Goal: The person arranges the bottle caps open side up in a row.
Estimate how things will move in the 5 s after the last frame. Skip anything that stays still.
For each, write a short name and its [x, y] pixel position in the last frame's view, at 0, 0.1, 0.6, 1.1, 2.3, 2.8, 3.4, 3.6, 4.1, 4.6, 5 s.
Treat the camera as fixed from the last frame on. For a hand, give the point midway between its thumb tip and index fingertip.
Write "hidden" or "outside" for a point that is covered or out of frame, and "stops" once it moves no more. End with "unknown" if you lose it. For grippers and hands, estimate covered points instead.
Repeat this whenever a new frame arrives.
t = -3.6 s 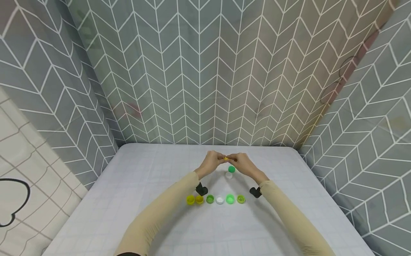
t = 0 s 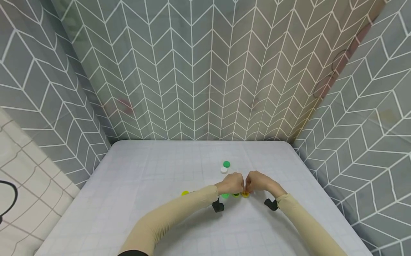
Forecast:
left hand: [242, 193] [242, 194] [244, 194] [244, 193] [225, 165] [221, 166] [222, 171] [222, 171] [223, 170] [224, 167] [224, 166]
right hand: [248, 192] [248, 192] [246, 192] [246, 189] [230, 164] [225, 169] [224, 172] [224, 172] [224, 172] [226, 168] [225, 165]

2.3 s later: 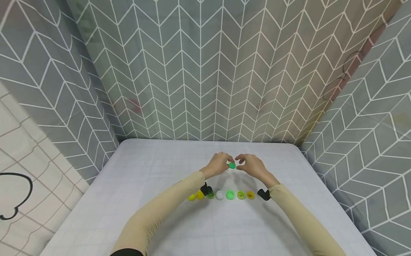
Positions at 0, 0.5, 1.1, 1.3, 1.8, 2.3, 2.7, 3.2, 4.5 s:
white bottle cap: [229, 171] [229, 171] [229, 170] [229, 170] [229, 170] [231, 166] [231, 165] [232, 164] [238, 165]
right hand: [235, 165] [230, 170] [230, 173] [230, 173] [230, 173] [232, 169] [231, 166] [232, 165] [239, 164]

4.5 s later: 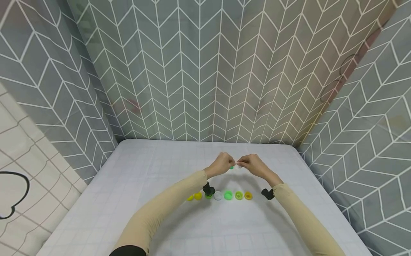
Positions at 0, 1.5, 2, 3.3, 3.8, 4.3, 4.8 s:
white bottle cap: [236, 166] [259, 190] [258, 194] stops
left hand: [235, 165] [255, 189] [254, 194] [255, 194] [255, 193] [252, 187] [241, 175]
right hand: [237, 165] [261, 189] [260, 194] [259, 194] [258, 192] [254, 184] [245, 173]

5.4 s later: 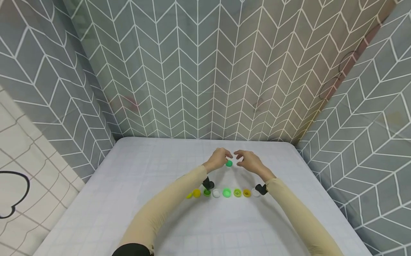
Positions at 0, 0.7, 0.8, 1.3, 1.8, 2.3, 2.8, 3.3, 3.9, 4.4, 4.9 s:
green bottle cap: [229, 164] [229, 163] [229, 164] [229, 164] [230, 165] [232, 164] [233, 160] [236, 160] [248, 161] [258, 168] [266, 185]
left hand: [229, 160] [227, 163] [227, 164] [227, 166] [228, 166] [231, 166] [233, 163] [236, 161] [246, 162] [255, 169] [262, 184]
right hand: [235, 160] [230, 162] [230, 163] [229, 165] [231, 167] [233, 165] [234, 161] [236, 161] [249, 161] [262, 169] [270, 183]

